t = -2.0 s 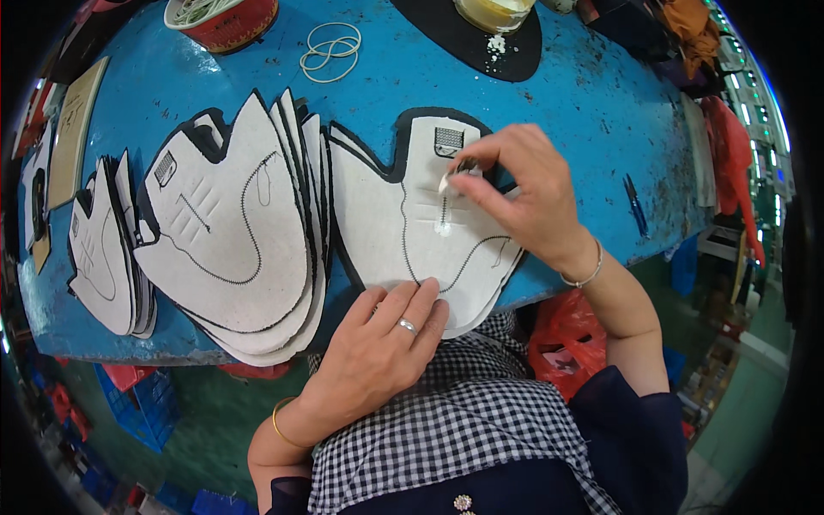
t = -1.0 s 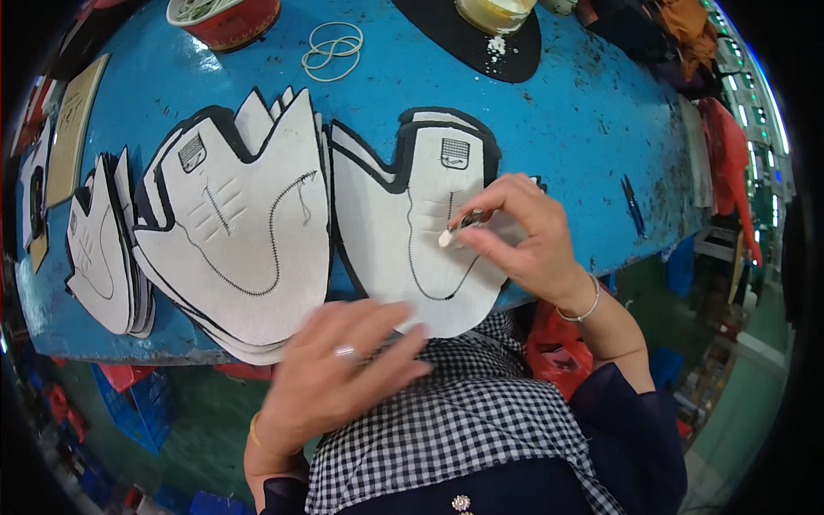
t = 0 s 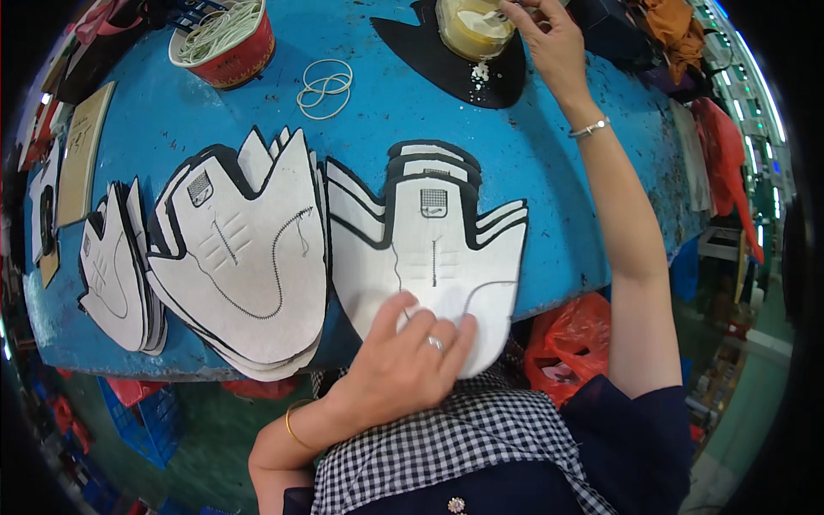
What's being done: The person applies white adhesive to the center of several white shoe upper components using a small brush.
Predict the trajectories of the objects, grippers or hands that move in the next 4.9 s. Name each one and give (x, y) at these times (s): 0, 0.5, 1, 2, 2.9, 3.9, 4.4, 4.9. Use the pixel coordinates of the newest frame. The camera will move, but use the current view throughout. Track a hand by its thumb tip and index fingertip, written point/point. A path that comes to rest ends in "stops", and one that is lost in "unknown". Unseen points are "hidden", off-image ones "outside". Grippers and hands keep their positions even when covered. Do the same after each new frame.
small metal glue brush with white tip: (502, 14) (516, 61) (443, 206) (473, 221) (520, 117) (481, 26) stops
white shoe upper with black edge: (431, 273) (245, 245) (245, 245) hidden hidden hidden hidden hidden
white shoe upper with black edge: hidden hidden hidden (420, 244) (427, 243) (240, 249) (235, 248) (230, 253)
left hand: (435, 346)/(461, 319) (318, 339)/(309, 309) (417, 361)/(426, 325) (323, 354)/(317, 319) (406, 340)/(424, 312) (243, 382)/(201, 341) (168, 297)/(184, 282) (201, 307)/(192, 258)
right hand: (509, 7)/(513, 8) (533, 56)/(527, 49) (438, 219)/(451, 198) (475, 223)/(481, 206) (529, 115)/(524, 105) (484, 95)/(472, 85) (310, 232)/(344, 219) (338, 256)/(353, 201)

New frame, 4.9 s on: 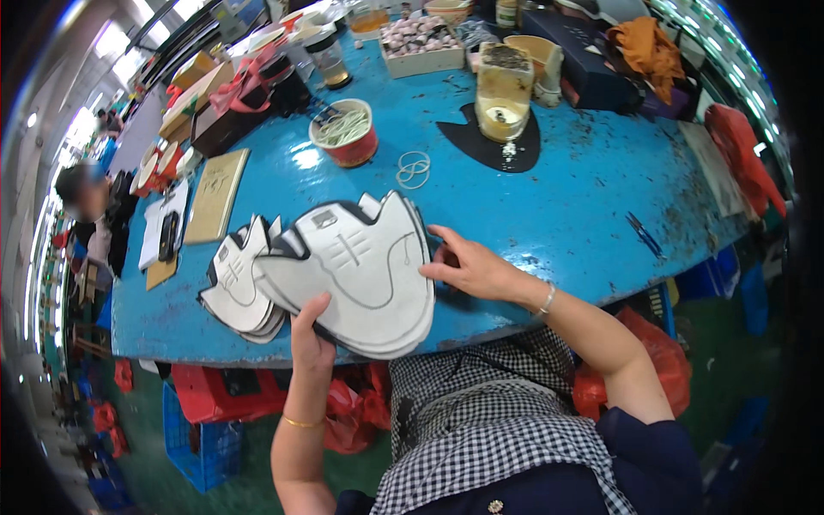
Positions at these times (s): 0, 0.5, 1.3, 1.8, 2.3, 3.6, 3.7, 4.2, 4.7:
stack of white shoe uppers: (350, 273) (565, 240) (691, 211) stops
stack of white shoe uppers: hidden hidden hidden hidden (623, 414) (636, 425) (637, 424) (621, 430) (620, 432)
red plastic bag: (637, 367) (637, 367) (636, 385) (623, 392) (619, 397) (619, 405) (620, 405) (612, 405) (608, 405)
white shoe upper with black edge: (353, 264) (582, 235) hidden hidden hidden hidden hidden hidden hidden
left hand: (324, 298)/(319, 272) (539, 292)/(506, 238) (611, 402)/(613, 384) (595, 414)/(621, 389) (586, 430)/(608, 427) (571, 436)/(572, 431) (574, 432)/(578, 425) (575, 431)/(587, 419) (573, 431)/(585, 419)
right hand: (424, 269)/(435, 245) (625, 248)/(603, 225) (717, 282)/(712, 269) (664, 410)/(668, 401) (644, 397)/(647, 384) (647, 408)/(648, 395) (648, 409)/(650, 395) (621, 407)/(618, 397) (624, 409)/(620, 408)

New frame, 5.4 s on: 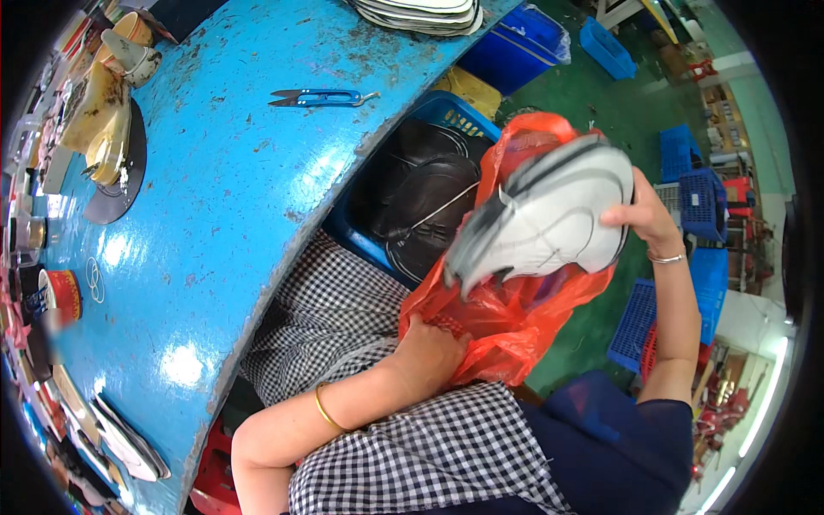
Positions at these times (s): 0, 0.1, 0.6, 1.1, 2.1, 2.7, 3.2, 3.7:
small metal glue brush with white tip: (93, 169) (93, 169) (93, 169) (93, 169) (93, 169) (93, 169) (93, 169) (92, 135)
stack of white shoe uppers: (551, 216) (539, 193) (299, 235) (215, 346) (199, 409) (162, 438) (143, 352) (160, 317)
red plastic bag: (509, 303) (503, 319) (484, 226) stops
pale rubber band: (530, 225) (550, 212) (284, 212) (243, 336) (226, 377) (94, 283) stops
left hand: (449, 358)/(462, 336) (450, 354)/(464, 327) (318, 400)/(316, 298) (236, 401)/(217, 357) (212, 443)/(201, 408) (169, 470)/(151, 417) (151, 384)/(148, 341) (170, 356)/(163, 327)
right hand: (600, 221)/(582, 170) (604, 195)/(580, 151) (364, 331)/(344, 272) (273, 348)/(259, 285) (235, 367)/(230, 353) (87, 286)/(86, 281) (93, 143)/(93, 130) (101, 135)/(103, 121)

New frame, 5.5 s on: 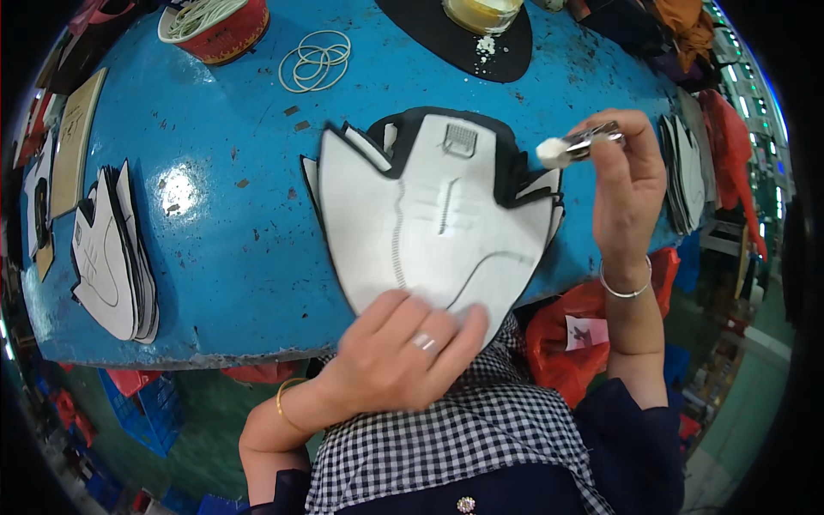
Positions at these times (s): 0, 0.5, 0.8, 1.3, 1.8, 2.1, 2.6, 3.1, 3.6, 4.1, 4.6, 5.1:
small metal glue brush with white tip: (575, 144) (466, 247) (471, 202) outside outside (492, 201) (472, 212) (520, 183) (484, 177) (541, 28) outside (482, 230)
white shoe upper with black edge: (435, 232) (241, 233) (241, 233) (241, 233) hidden hidden hidden hidden hidden hidden hidden hidden
white shoe upper with black edge: hidden (438, 243) (438, 243) (409, 275) (228, 224) (228, 224) (228, 224) hidden hidden hidden hidden hidden
white shoe upper with black edge: hidden hidden hidden (447, 225) (447, 225) (447, 225) (447, 225) (227, 244) (228, 226) (228, 226) hidden hidden
white shoe upper with black edge: hidden hidden hidden hidden hidden hidden hidden (451, 233) (451, 233) (451, 239) (241, 211) (246, 223)
left hand: (447, 333)/(468, 306) (419, 369)/(432, 329) (437, 360)/(454, 327) (393, 363)/(427, 340) (417, 349)/(436, 306) (452, 350)/(465, 310) (445, 330)/(468, 299) (267, 315)/(257, 290) (447, 358)/(463, 318) (441, 335)/(478, 304) (305, 312)/(302, 271) (439, 357)/(455, 317)
right hand: (582, 144)/(588, 125) (466, 251)/(481, 227) (469, 217)/(488, 198) (526, 0)/outside (534, 6)/(543, 7) (496, 190)/(507, 174) (474, 212)/(493, 191) (516, 185)/(529, 171) (477, 196)/(498, 177) (541, 31)/(540, 25) outside (480, 237)/(496, 213)

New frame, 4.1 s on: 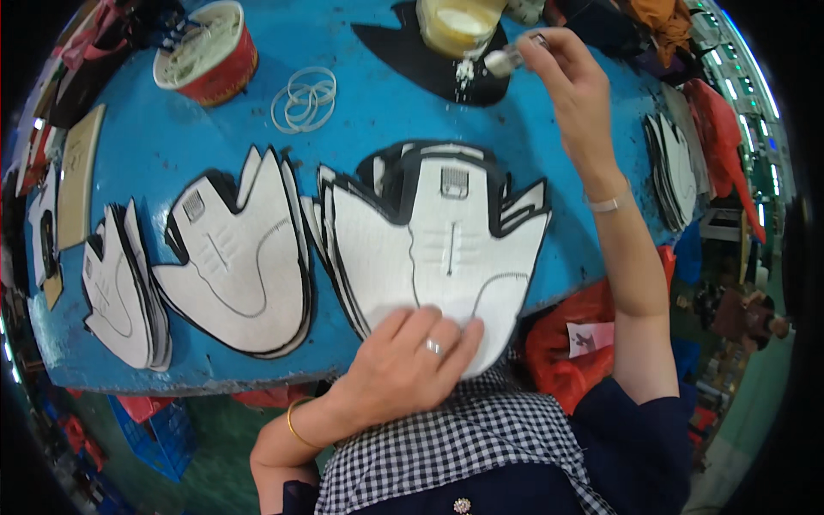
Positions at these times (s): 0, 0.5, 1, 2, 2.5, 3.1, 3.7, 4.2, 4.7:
small metal glue brush with white tip: (512, 55) (495, 15) (470, 254) (488, 229) (458, 224) (494, 16) (501, 106) (455, 202) (523, 202)
white shoe upper with black edge: (442, 264) (248, 248) (254, 258) hidden hidden hidden hidden hidden hidden
white shoe upper with black edge: hidden hidden hidden (434, 264) (434, 264) (355, 304) (232, 240) stops
left hand: (439, 353)/(472, 321) (312, 337)/(307, 300) (441, 373)/(453, 335) (312, 340)/(304, 309) (425, 373)/(439, 337) (373, 403)/(398, 386) (436, 365)/(444, 328) (434, 357)/(445, 327) (420, 353)/(448, 321)
right hand: (515, 56)/(515, 48) (493, 16)/(505, 9) (470, 259)/(483, 236) (493, 230)/(503, 216) (453, 238)/(470, 221) (493, 11)/(504, 12) (503, 99)/(507, 91) (449, 221)/(466, 199) (524, 204)/(532, 192)

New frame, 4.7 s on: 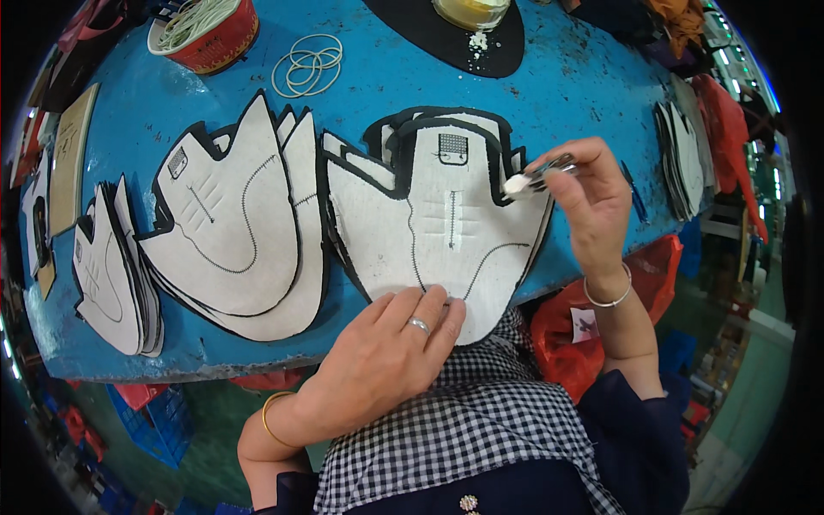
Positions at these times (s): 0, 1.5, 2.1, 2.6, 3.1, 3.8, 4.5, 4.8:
small metal glue brush with white tip: (537, 175) (519, 15) (520, 3) (477, 175) (549, 157) (447, 182) outside outside
white shoe upper with black edge: (442, 234) (231, 224) hidden hidden hidden hidden hidden hidden
white shoe upper with black edge: hidden (441, 243) (231, 219) (231, 219) (231, 219) hidden hidden hidden
white shoe upper with black edge: hidden hidden (458, 213) (458, 213) (450, 232) (227, 230) (227, 230) hidden
white shoe upper with black edge: hidden hidden hidden hidden hidden (420, 221) (419, 265) (243, 217)
left hand: (425, 336)/(455, 301) (439, 336)/(476, 302) (366, 336)/(359, 305) (461, 331)/(481, 300) (464, 332)/(489, 305) (430, 337)/(440, 296) (418, 367)/(454, 347) (290, 315)/(288, 276)
right hand: (539, 177)/(546, 165) (523, 14)/(523, 11) (528, 7)/(529, 3) (474, 194)/(486, 171) (547, 167)/(557, 145) (439, 192)/(458, 170) outside outside

